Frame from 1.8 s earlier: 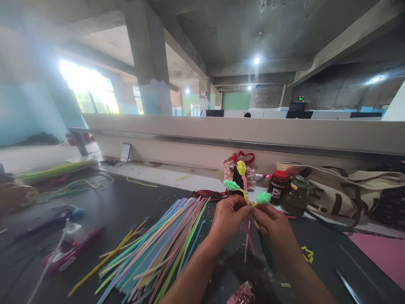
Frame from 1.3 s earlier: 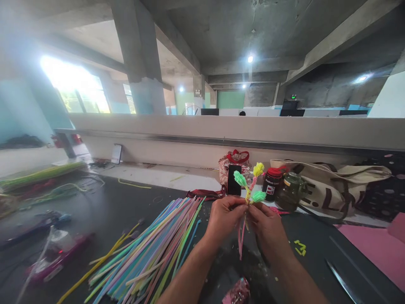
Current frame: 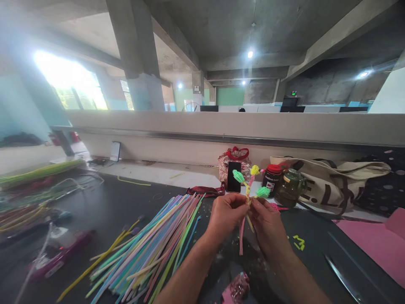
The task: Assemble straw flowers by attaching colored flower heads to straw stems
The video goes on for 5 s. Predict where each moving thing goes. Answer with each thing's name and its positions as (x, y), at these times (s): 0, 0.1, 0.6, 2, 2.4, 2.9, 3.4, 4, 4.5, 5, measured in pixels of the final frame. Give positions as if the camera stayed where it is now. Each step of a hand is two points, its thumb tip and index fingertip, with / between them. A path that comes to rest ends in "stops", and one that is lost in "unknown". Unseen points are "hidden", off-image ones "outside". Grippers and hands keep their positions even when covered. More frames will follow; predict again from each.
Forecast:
left hand: (248, 208)/(250, 202) (248, 208)/(250, 203) (250, 208)/(251, 205) (251, 215)/(251, 216) (256, 219)/(254, 217) (255, 210)/(253, 213) (256, 212)/(252, 215) (256, 213)/(251, 216) (252, 207)/(246, 212) (254, 210)/(250, 214)

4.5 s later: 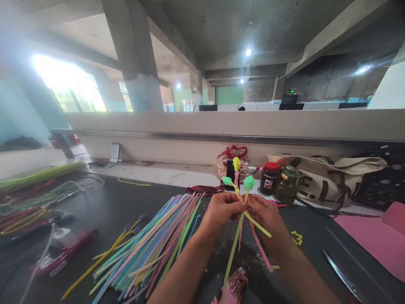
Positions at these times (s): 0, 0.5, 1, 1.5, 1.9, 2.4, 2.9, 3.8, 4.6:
right hand: (249, 199)/(244, 199) (249, 201)/(249, 201) (249, 201)/(249, 200) (250, 199)/(249, 208) (249, 202)/(249, 202) (250, 202)/(250, 201) (252, 200)/(253, 202) (250, 202)/(252, 204) (248, 202)/(249, 202)

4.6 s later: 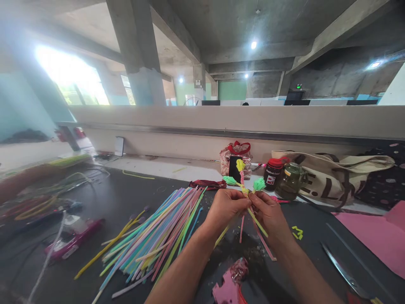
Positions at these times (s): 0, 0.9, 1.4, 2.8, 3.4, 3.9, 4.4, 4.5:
straw flower sprig with one yellow and two green heads: (246, 193) (244, 194) (244, 195) (240, 195) (241, 200) (236, 199) (247, 205) (247, 205)
left hand: (251, 203)/(251, 208) (248, 195)/(247, 198) (248, 198)/(246, 201) (244, 195)/(243, 198) (241, 204)/(239, 206) (240, 201)/(238, 203) (251, 208)/(249, 209) (252, 208)/(249, 209)
right hand: (251, 195)/(252, 196) (248, 204)/(245, 204) (250, 204)/(250, 208) (244, 205)/(242, 209) (253, 202)/(252, 208) (251, 208)/(251, 218) (255, 198)/(245, 192) (256, 199)/(247, 193)

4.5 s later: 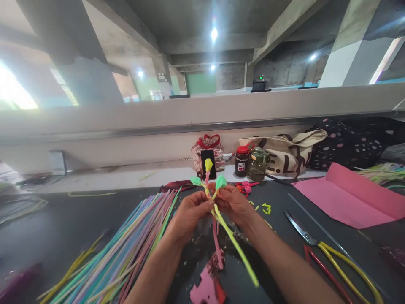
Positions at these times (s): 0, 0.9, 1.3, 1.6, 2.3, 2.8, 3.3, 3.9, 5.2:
straw flower sprig with one yellow and two green heads: (211, 199) (211, 200) (208, 199) (210, 203) (213, 203) (203, 192) (197, 186) (189, 187) (197, 195)
left hand: (216, 202)/(215, 203) (218, 203)/(215, 205) (212, 199)/(211, 204) (213, 206)/(215, 207) (215, 207)/(216, 207) (206, 193)/(204, 195) (200, 190)/(198, 192) (190, 186)/(191, 188) (202, 195)/(199, 196)
right hand: (218, 191)/(211, 187) (216, 192)/(214, 194) (217, 196)/(210, 186) (219, 201)/(211, 189) (219, 198)/(215, 196) (218, 190)/(218, 201) (203, 211)/(204, 218) (204, 209)/(196, 205) (201, 214)/(197, 214)

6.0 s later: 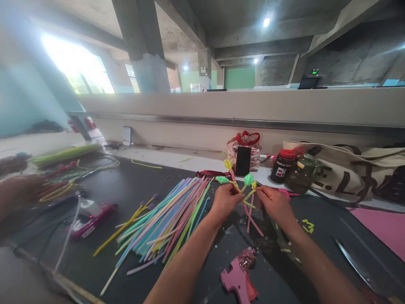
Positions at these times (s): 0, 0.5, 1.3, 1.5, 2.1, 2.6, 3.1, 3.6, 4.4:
straw flower sprig with one yellow and two green heads: (241, 193) (228, 186) (237, 193) (232, 189) (228, 185) (240, 196) (237, 195) (239, 196) (242, 196)
left hand: (244, 197)/(240, 196) (233, 185)/(229, 187) (243, 197)/(238, 195) (236, 192)/(232, 192) (235, 185)/(230, 186) (246, 199)/(240, 196) (245, 195)/(238, 195) (245, 198)/(238, 196) (249, 200)/(244, 202)
right hand: (258, 192)/(254, 197) (238, 216)/(231, 213) (258, 193)/(253, 196) (247, 200)/(244, 205) (246, 202)/(241, 202) (253, 199)/(249, 201) (250, 203)/(242, 201) (245, 208)/(247, 212) (247, 206)/(250, 210)

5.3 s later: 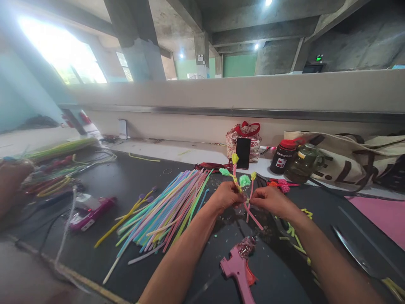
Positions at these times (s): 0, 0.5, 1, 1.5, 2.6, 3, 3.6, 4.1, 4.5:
straw flower sprig with one yellow and two green heads: (242, 193) (232, 188) (235, 189) (237, 195) (233, 189) (231, 187) (237, 184) (239, 184) (235, 183)
left hand: (246, 201)/(242, 197) (245, 195)/(240, 197) (245, 194)/(241, 194) (249, 205)/(244, 201) (246, 196)/(239, 193) (243, 196)/(236, 192) (241, 185)/(243, 188) (248, 189)/(247, 194) (247, 187)/(243, 190)
right hand: (250, 201)/(255, 206) (249, 197)/(248, 201) (252, 195)/(247, 191) (252, 195)/(254, 202) (252, 190)/(248, 194) (246, 197)/(244, 197) (247, 191)/(246, 196) (250, 191)/(247, 193) (249, 192)/(247, 193)

